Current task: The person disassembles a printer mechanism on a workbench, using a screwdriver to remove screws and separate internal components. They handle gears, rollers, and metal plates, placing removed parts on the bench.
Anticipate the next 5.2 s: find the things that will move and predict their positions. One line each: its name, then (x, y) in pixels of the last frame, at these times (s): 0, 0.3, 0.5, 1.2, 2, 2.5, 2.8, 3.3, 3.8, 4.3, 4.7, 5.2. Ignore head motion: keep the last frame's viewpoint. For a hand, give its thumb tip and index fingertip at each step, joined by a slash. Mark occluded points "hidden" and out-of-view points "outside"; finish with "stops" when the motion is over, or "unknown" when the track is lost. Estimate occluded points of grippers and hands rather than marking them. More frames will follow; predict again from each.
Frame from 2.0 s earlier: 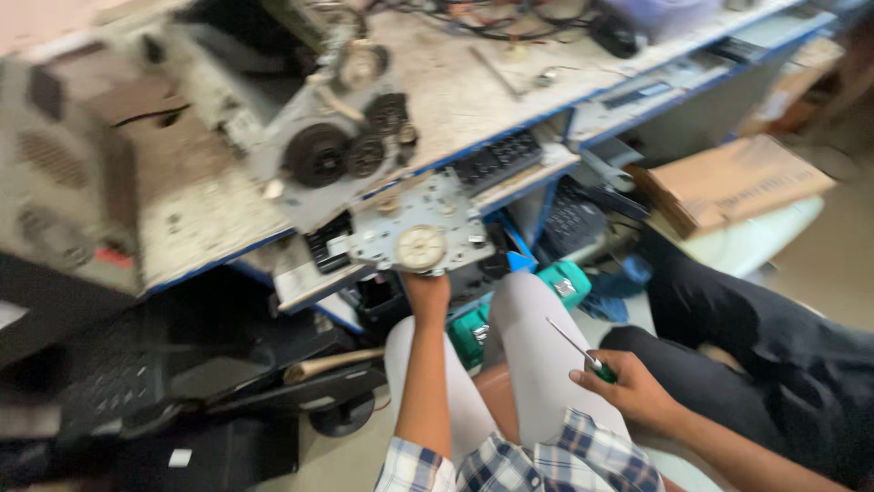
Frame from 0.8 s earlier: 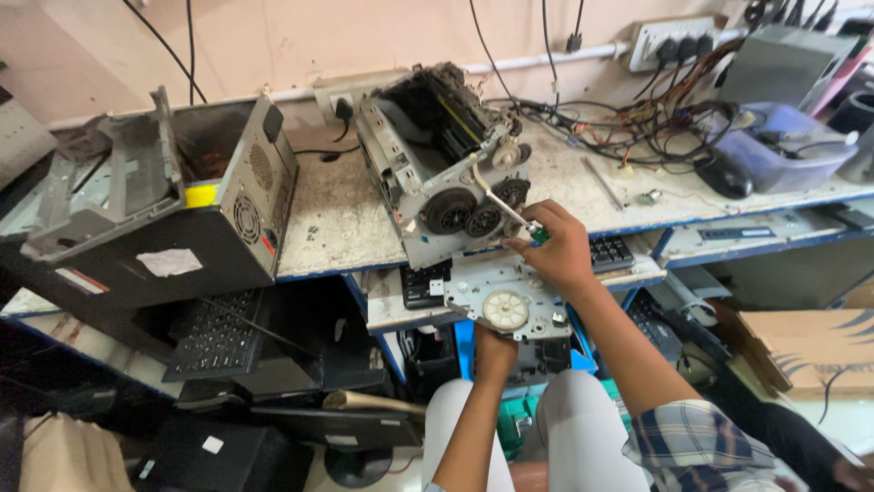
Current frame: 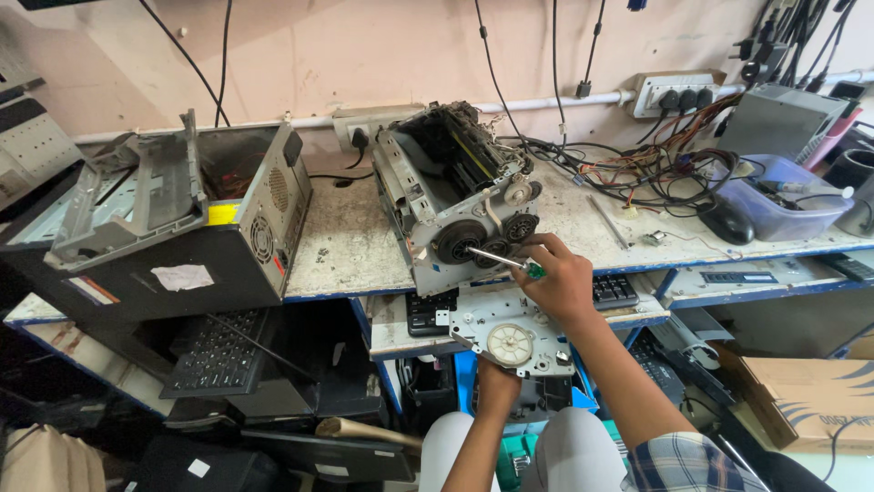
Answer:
green-handled screwdriver: (519, 265) (519, 269) (514, 275) (517, 275) (510, 275) (515, 274) (518, 274) (523, 257) (524, 265) (526, 356) (516, 340) (522, 351)
metal side plate: (511, 331) (513, 329) (513, 330) (514, 330) (516, 334) (515, 333) (515, 334) (515, 342) (513, 336) (498, 322) (495, 312) (499, 313)
left hand: (524, 350)/(506, 334) (528, 351)/(512, 332) (524, 354)/(511, 334) (526, 356)/(509, 333) (525, 359)/(515, 338) (523, 358)/(513, 336) (524, 361)/(510, 338) (525, 367)/(517, 347) (524, 360)/(518, 343) (525, 357)/(515, 336) (492, 337)/(504, 323) (525, 343)/(511, 325)
right hand: (515, 268)/(521, 254) (520, 272)/(520, 255) (524, 278)/(518, 259) (525, 277)/(517, 257) (528, 277)/(510, 252) (518, 265)/(513, 247) (517, 266)/(515, 246) (521, 256)/(522, 244) (513, 274)/(521, 257) (528, 372)/(511, 326) (521, 372)/(507, 323) (521, 369)/(511, 321)

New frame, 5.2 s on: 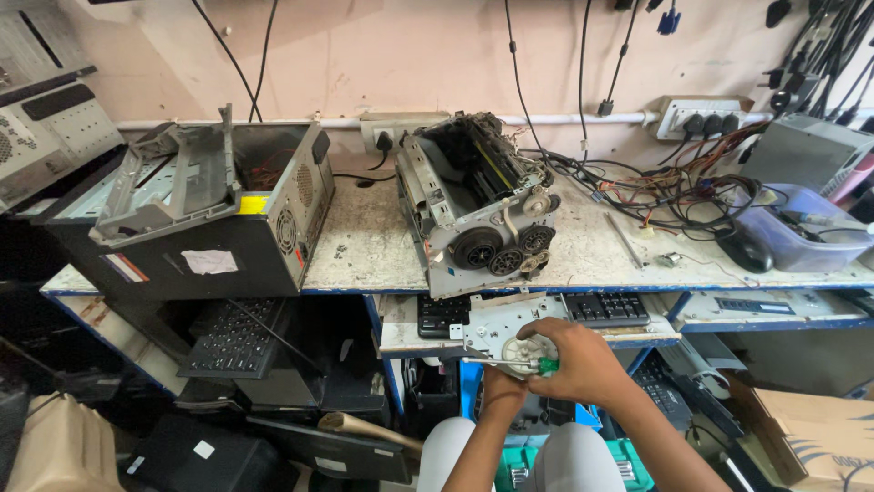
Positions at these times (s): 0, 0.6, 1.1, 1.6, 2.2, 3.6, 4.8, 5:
green-handled screwdriver: (530, 365) (541, 335) (543, 305) (533, 335) (519, 332) (508, 253) (521, 276) (549, 288)
metal side plate: (508, 325) (513, 339) (524, 345) (518, 348) (522, 354) (525, 344) stops
large white gear: (524, 355) (539, 331) (528, 323) (527, 323) (511, 305) (513, 233) (504, 232) (504, 231)
right hand: (528, 382)/(520, 335) (537, 344)/(531, 320) (541, 317)/(542, 301) (526, 352)/(533, 319) (514, 333)/(501, 287) (516, 252)/(499, 228) (510, 262)/(495, 234) (546, 267)/(538, 248)

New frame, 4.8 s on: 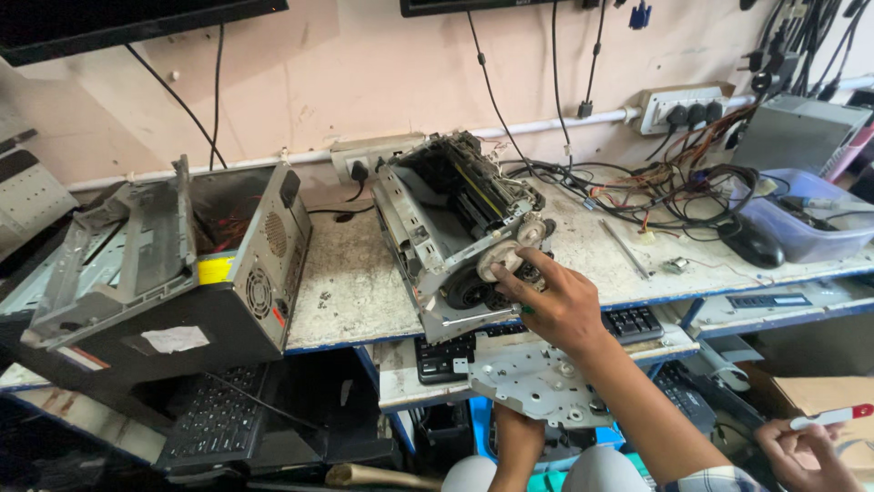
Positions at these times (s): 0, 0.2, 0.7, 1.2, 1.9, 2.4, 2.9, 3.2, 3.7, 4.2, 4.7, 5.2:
green-handled screwdriver: (526, 309) (559, 318) (572, 251) stops
metal side plate: (533, 379) (533, 376) (532, 372) (535, 368) (532, 359) (533, 355) (536, 358) (541, 359) (546, 353) (546, 351) (521, 345) (568, 251)
left hand: (544, 396)/(535, 377) (542, 396)/(534, 374) (535, 395)/(527, 375) (536, 391)/(525, 370) (539, 382)/(526, 363) (537, 382)/(521, 363) (535, 380)/(521, 360) (537, 376)/(524, 358) (538, 367)/(523, 349) (537, 366)/(527, 351) (536, 374)/(530, 367) (536, 398)/(531, 393)
right hand: (513, 297)/(493, 272) (554, 299)/(543, 281) (574, 259)/(597, 237) (587, 297)/(613, 259) (571, 321)/(589, 265) (562, 321)/(583, 262) (585, 321)/(605, 273) (610, 372)/(598, 337) (616, 376)/(583, 335) (620, 373)/(577, 337) (572, 333)/(563, 308) (610, 234)/(599, 219)

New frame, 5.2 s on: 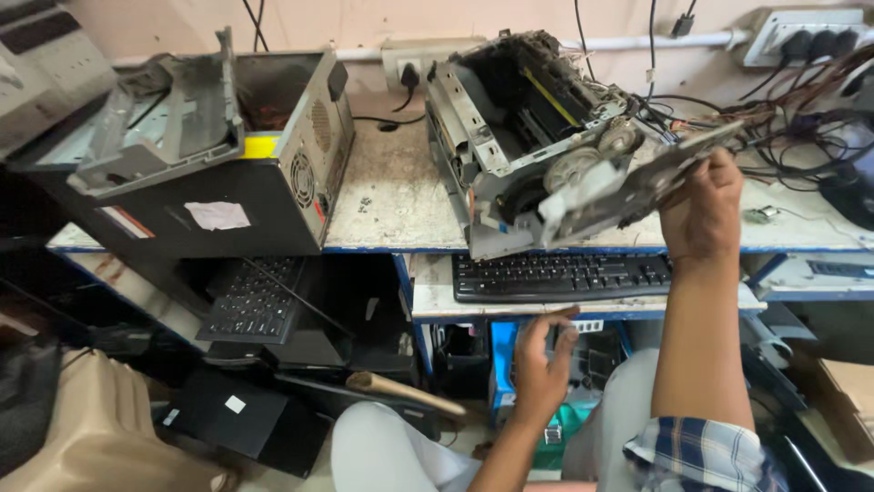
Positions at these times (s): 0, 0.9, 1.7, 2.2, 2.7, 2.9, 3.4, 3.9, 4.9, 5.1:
metal side plate: (642, 182) (601, 222) (601, 220) (578, 211) (594, 216) (598, 217) (592, 210) stops
left hand: (576, 331)/(569, 327) (457, 236)/(451, 230) (531, 255)/(535, 231) (507, 258)/(500, 246) (539, 258)/(519, 226) (537, 257)/(522, 230) (538, 256)/(523, 226) (539, 274)/(530, 219) stops
right hand: (701, 164)/(688, 148) (673, 213)/(674, 196) (654, 201)/(653, 185) (641, 203)/(641, 186) (656, 203)/(664, 187) (656, 204)/(668, 189) (584, 225)/(691, 182) (587, 219)/(676, 171) (586, 234)/(685, 174) (586, 231)/(684, 173)

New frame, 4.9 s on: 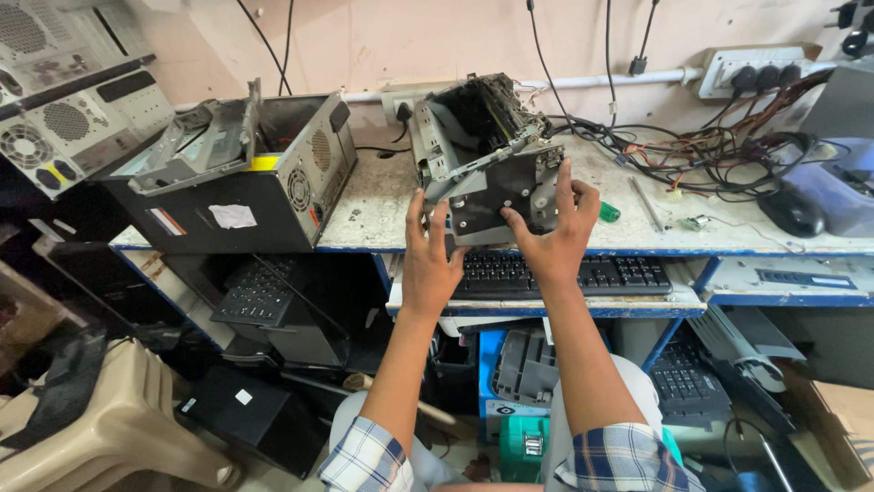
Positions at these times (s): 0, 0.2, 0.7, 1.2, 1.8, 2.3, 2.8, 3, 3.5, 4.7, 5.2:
printer mechanism: (477, 144) (476, 143) (478, 143) (476, 146) (482, 148) (487, 143) (482, 147) (487, 148) (494, 135) (481, 145) (484, 148)
left hand: (467, 250)/(446, 200) (467, 249)/(447, 199) (467, 248)/(448, 198) (464, 221)/(443, 197) (474, 223)/(430, 197) (468, 239)/(444, 197) (469, 241)/(442, 195) (467, 222)/(444, 196) (474, 204)/(467, 158) (486, 205)/(468, 160) (483, 207)/(469, 162)
right hand: (504, 215)/(567, 159) (505, 213)/(568, 159) (507, 210)/(561, 157) (506, 211)/(568, 162) (515, 200)/(561, 189) (520, 200)/(561, 197) (520, 195)/(556, 197) (522, 196)/(561, 201) (528, 202)/(562, 196) (532, 205)/(554, 192) (535, 210)/(554, 195)

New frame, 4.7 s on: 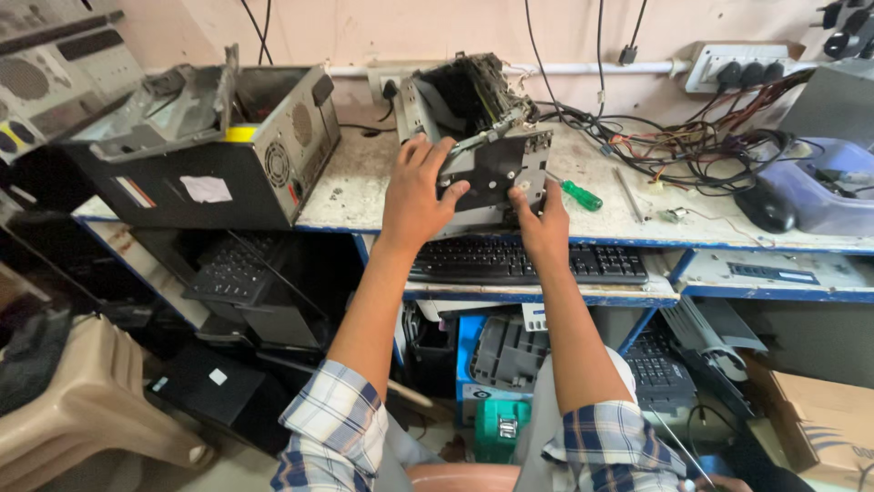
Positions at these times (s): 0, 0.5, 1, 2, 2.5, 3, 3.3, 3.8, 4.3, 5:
metal side plate: (496, 171) (499, 174) (498, 173) (501, 171) (491, 176) (487, 189) (484, 188) (481, 189) (482, 183) (486, 180)
left hand: (467, 187)/(450, 142) (464, 190)/(451, 143) (463, 188)/(449, 144) (477, 155)/(438, 149) (468, 157)/(433, 148) (488, 156)/(496, 139) (486, 162)/(500, 142) (493, 160)/(476, 125) (474, 187)/(439, 138) (479, 184)/(446, 149)
right hand: (513, 190)/(535, 178) (516, 195)/(534, 181) (517, 201)/(536, 181) (512, 193)/(531, 176) (503, 200)/(527, 184) (491, 209)/(521, 193) (491, 210)/(519, 193) (490, 209)/(518, 193) (496, 206)/(523, 193) (500, 235)/(532, 187)

